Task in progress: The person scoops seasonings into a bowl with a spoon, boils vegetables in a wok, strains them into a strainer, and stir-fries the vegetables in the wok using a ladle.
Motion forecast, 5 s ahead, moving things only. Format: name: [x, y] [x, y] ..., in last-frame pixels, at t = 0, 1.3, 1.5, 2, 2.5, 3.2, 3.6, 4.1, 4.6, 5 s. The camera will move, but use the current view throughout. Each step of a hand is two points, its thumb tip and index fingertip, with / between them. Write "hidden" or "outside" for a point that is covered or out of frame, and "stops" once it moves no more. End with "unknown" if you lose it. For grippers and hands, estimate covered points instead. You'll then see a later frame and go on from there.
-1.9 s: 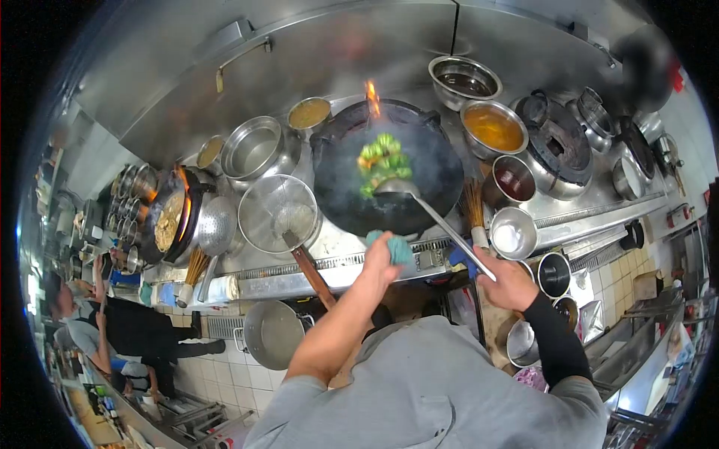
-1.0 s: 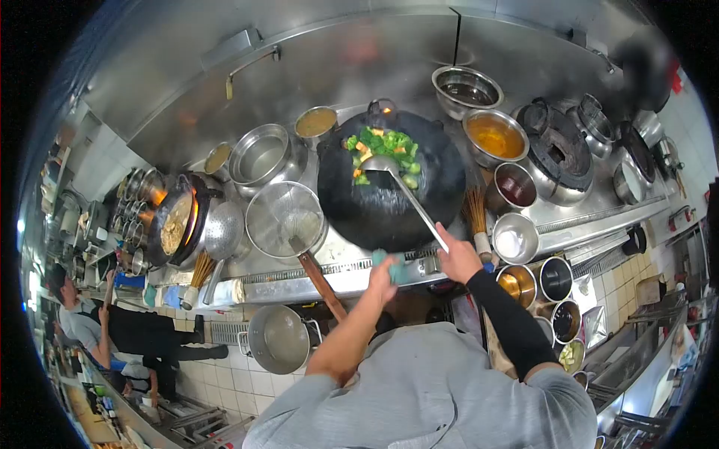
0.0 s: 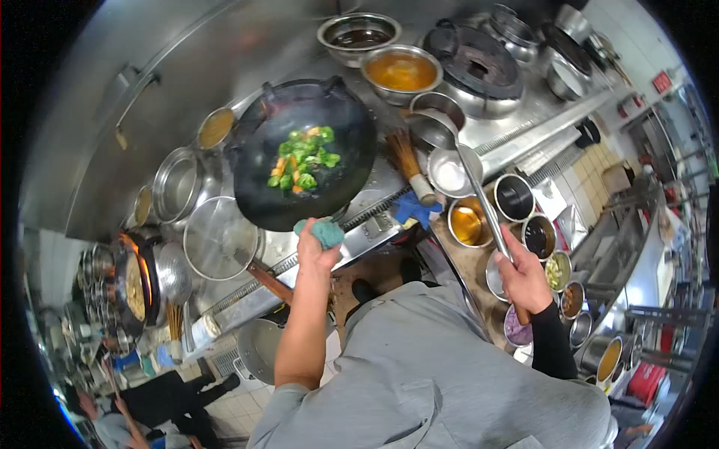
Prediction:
black wok: [304, 157] [298, 165] [296, 166] [287, 170] [294, 165] [301, 181] [292, 159] [294, 173] [310, 156] [304, 169]
long steel ladle with wooden handle: [474, 183] [438, 179] [385, 159] [331, 123] [327, 173] [330, 175] [337, 190] [373, 148] [353, 193] [361, 190]
teal cloth: [322, 232] [323, 239] [323, 241] [322, 242] [325, 237] [341, 267] [322, 227] [315, 237] [330, 251] [334, 233]
broccoli and carrot pieces: [302, 158] [295, 161] [290, 164] [285, 166] [283, 155] [272, 136] [286, 169] [296, 174] [311, 163] [315, 173]
left hand: [318, 218]/[318, 219] [320, 226]/[318, 229] [320, 227]/[318, 231] [320, 228]/[318, 230] [320, 225]/[321, 226] [339, 256]/[338, 254] [315, 216]/[320, 217] [312, 226]/[312, 226] [331, 242]/[322, 238] [330, 227]/[334, 228]
right hand: [499, 260]/[503, 231] [484, 241]/[473, 221] [419, 217]/[415, 189] [380, 210]/[376, 172] [375, 211]/[365, 187] [380, 227]/[370, 197] [389, 226]/[375, 199] [402, 198]/[402, 175] [370, 208]/[366, 219] [379, 191]/[382, 203]

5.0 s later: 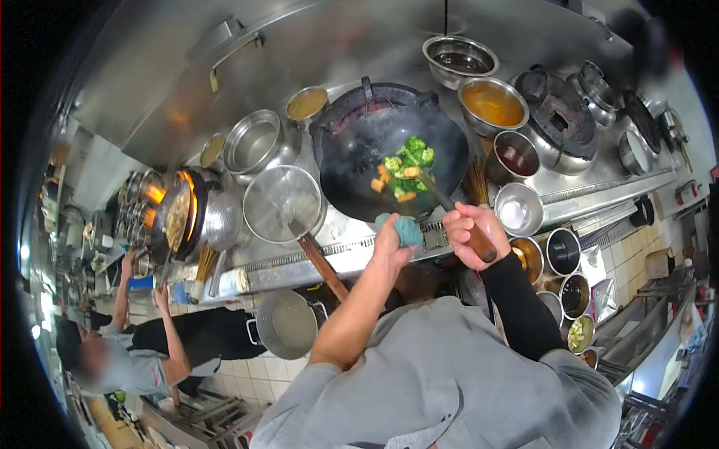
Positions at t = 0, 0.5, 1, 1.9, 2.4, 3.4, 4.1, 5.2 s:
black wok: [393, 164] [377, 155] [392, 166] [401, 166] [403, 167] [477, 352] outside outside
long steel ladle with wooden handle: [442, 198] [460, 195] [450, 201] [434, 219] [434, 219] [432, 407] outside outside
teal cloth: [402, 230] [385, 242] [392, 251] [397, 254] [397, 254] [362, 386] outside outside
broccoli and carrot pieces: [406, 169] [426, 158] [423, 156] [409, 160] [410, 161] [477, 396] outside outside
left hand: [400, 223]/[404, 225] [387, 234]/[380, 227] [394, 240]/[389, 238] [399, 235]/[397, 240] [401, 233]/[402, 240] [374, 384]/[378, 379] outside outside
right hand: [460, 202]/[460, 213] [485, 204]/[485, 215] [470, 210]/[469, 215] [443, 274]/[449, 267] [441, 269]/[442, 277] outside outside outside

